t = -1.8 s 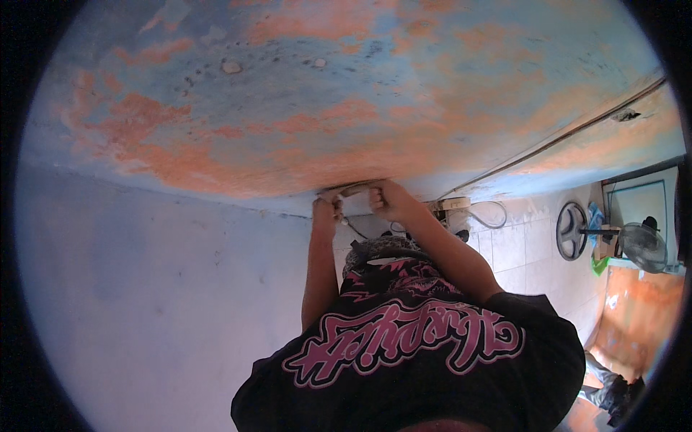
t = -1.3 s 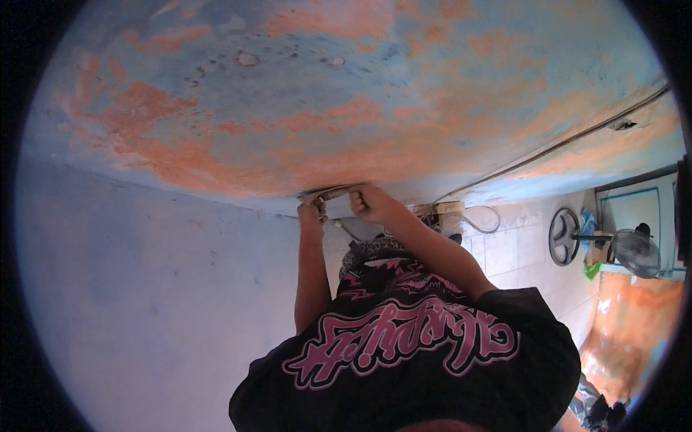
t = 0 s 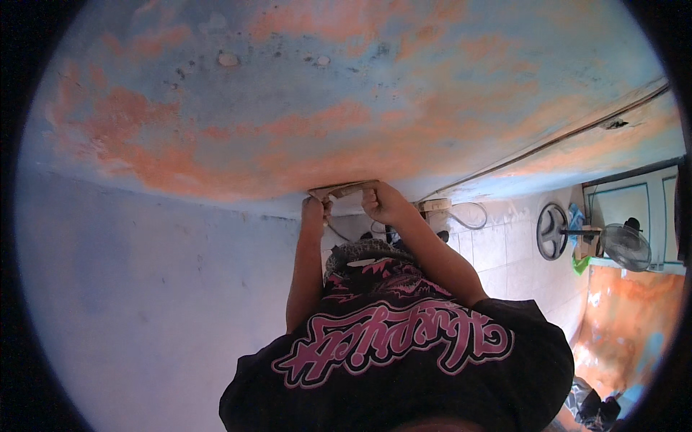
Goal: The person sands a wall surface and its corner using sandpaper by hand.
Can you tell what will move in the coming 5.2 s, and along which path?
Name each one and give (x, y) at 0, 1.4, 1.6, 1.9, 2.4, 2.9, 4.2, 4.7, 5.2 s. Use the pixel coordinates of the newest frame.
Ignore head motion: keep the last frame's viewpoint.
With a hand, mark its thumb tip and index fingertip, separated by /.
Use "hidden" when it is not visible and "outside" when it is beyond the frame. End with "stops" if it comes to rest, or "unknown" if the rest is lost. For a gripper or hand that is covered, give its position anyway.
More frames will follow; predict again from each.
folded brown sandpaper: (344, 189) (329, 190) (337, 187) (345, 191) (329, 190) (322, 190) (345, 189) (334, 188) (320, 190)
left hand: (319, 191)/(325, 197) (311, 195)/(318, 199) (316, 189)/(323, 195) (320, 192)/(325, 200) (308, 191)/(313, 198) (301, 190)/(309, 198) (318, 192)/(323, 196) (307, 192)/(313, 198) (300, 190)/(309, 193)
right hand: (363, 185)/(372, 189) (353, 188)/(360, 192) (355, 186)/(361, 191) (361, 185)/(368, 190) (350, 186)/(357, 192) (350, 185)/(358, 190) (363, 185)/(370, 190) (352, 185)/(361, 189) (345, 185)/(353, 189)

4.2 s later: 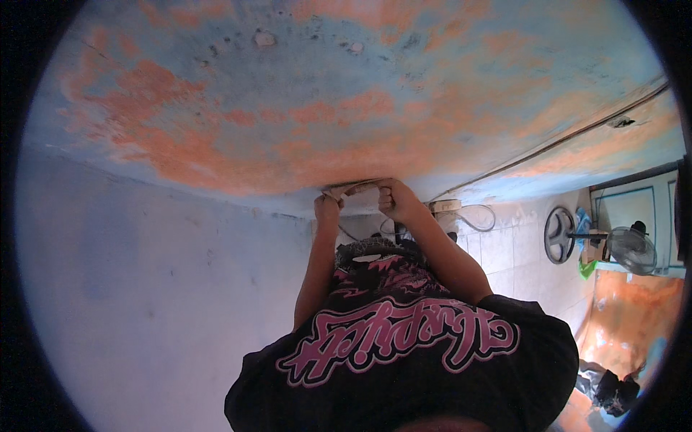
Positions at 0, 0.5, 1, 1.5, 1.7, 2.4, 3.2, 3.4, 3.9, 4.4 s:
folded brown sandpaper: (357, 187) (346, 186) (332, 187) (343, 187) (336, 188) (360, 188) (364, 189) (357, 187) (346, 188) (322, 190)
left hand: (329, 190)/(333, 194) (318, 190)/(324, 195) (311, 188)/(320, 191) (318, 188)/(324, 194) (311, 190)/(317, 196) (337, 189)/(339, 196) (337, 193)/(338, 199) (335, 188)/(340, 194) (324, 191)/(327, 192) (299, 189)/(303, 196)
right hand: (375, 183)/(383, 187) (365, 182)/(374, 187) (357, 183)/(366, 186) (362, 184)/(371, 189) (357, 184)/(364, 188) (383, 184)/(388, 187) (383, 182)/(387, 187) (384, 182)/(390, 186) (378, 182)/(381, 188) (347, 186)/(351, 190)

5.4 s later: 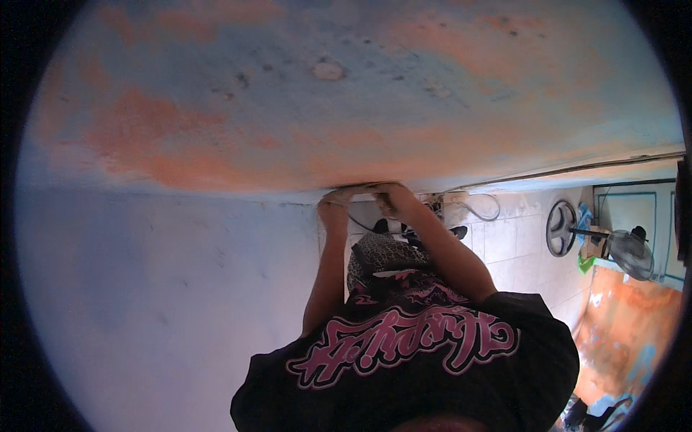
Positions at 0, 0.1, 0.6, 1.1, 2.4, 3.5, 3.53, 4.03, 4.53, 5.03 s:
folded brown sandpaper: (359, 190) (373, 189) (363, 184) (337, 182) (330, 179) (343, 184) (349, 187) (359, 183) (331, 185) (353, 184)
left hand: (343, 190)/(344, 195) (344, 190)/(347, 196) (338, 187)/(339, 191) (324, 184)/(329, 191) (311, 183)/(316, 187) (318, 187)/(326, 196) (325, 191)/(333, 199) (332, 188)/(335, 196) (313, 191)/(317, 199) (330, 188)/(334, 196)
right hand: (377, 185)/(378, 193) (385, 187)/(385, 195) (383, 182)/(385, 189) (365, 180)/(369, 187) (356, 178)/(361, 185) (370, 178)/(372, 185) (377, 177)/(378, 185) (381, 174)/(377, 182) (364, 179)/(362, 188) (384, 176)/(380, 183)

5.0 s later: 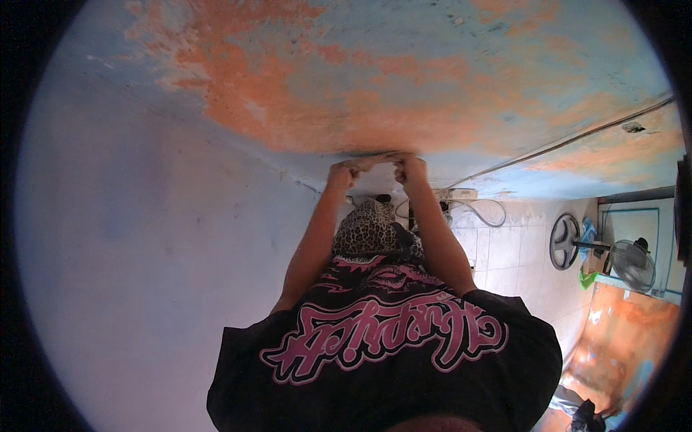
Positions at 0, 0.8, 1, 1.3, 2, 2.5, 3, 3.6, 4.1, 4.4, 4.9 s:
folded brown sandpaper: (376, 160) (377, 158) (362, 155) (377, 157) (391, 156) (401, 156) (397, 157) (349, 158) (350, 156) (374, 159) (361, 154)
left hand: (356, 161)/(358, 169) (349, 158)/(352, 167) (337, 156)/(341, 163) (349, 158)/(354, 164) (363, 156)/(365, 165) (372, 157)/(373, 164) (370, 155)/(371, 163) (330, 158)/(334, 162) (322, 157)/(328, 163) (342, 157)/(346, 165) (334, 155)/(337, 162)
right hand: (404, 154)/(400, 160) (400, 155)/(398, 160) (387, 154)/(385, 161) (401, 154)/(399, 162) (417, 154)/(419, 161) (424, 153)/(427, 161) (418, 154)/(425, 163) (376, 162)/(374, 164) (374, 156)/(375, 162) (396, 157)/(398, 163) (387, 152)/(388, 156)

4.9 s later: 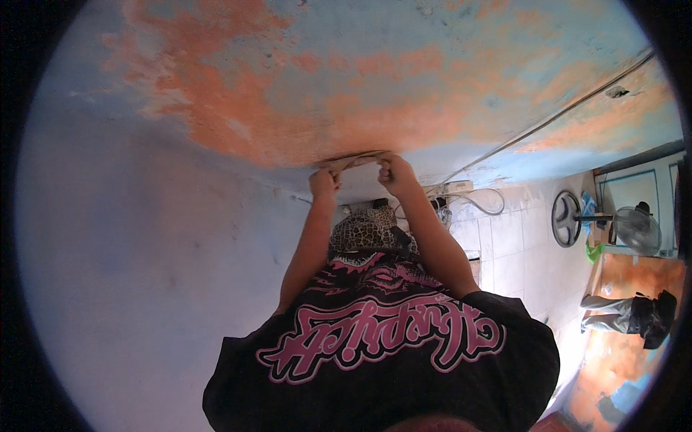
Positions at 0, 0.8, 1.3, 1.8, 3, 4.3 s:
folded brown sandpaper: (354, 161) (336, 166) (335, 165) (351, 164) (378, 160) (343, 163)
left hand: (327, 165)/(331, 171) (314, 168)/(319, 175) (316, 167)/(320, 172) (330, 167)/(334, 175) (351, 163)/(355, 172) (324, 169)/(329, 171)
right hand: (380, 156)/(381, 160) (355, 163)/(357, 171) (359, 162)/(362, 168) (378, 157)/(382, 167) (399, 155)/(401, 163) (370, 159)/(369, 164)

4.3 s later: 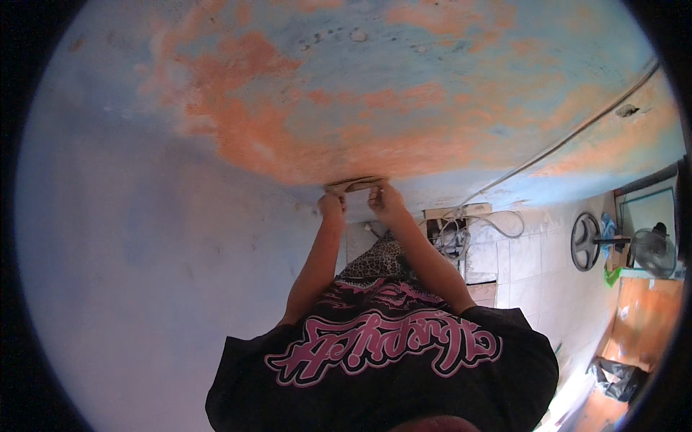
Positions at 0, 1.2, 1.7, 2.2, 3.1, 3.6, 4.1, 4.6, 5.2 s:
folded brown sandpaper: (356, 185) (357, 188) (368, 186) (374, 183) (403, 183) (374, 186) (365, 189) (354, 191) (395, 182)
left hand: (338, 190)/(342, 192) (338, 189)/(342, 195) (348, 187)/(355, 192) (348, 181)/(354, 190) (376, 186)/(380, 188) (356, 189)/(364, 193) (344, 190)/(352, 197) (327, 189)/(334, 194) (368, 183)/(371, 188)
right hand: (381, 181)/(380, 186) (384, 180)/(383, 187) (398, 178)/(395, 185) (398, 172)/(390, 181) (423, 173)/(421, 183) (403, 177)/(401, 188) (390, 181)/(385, 190) (377, 187)/(375, 195) (417, 179)/(408, 186)

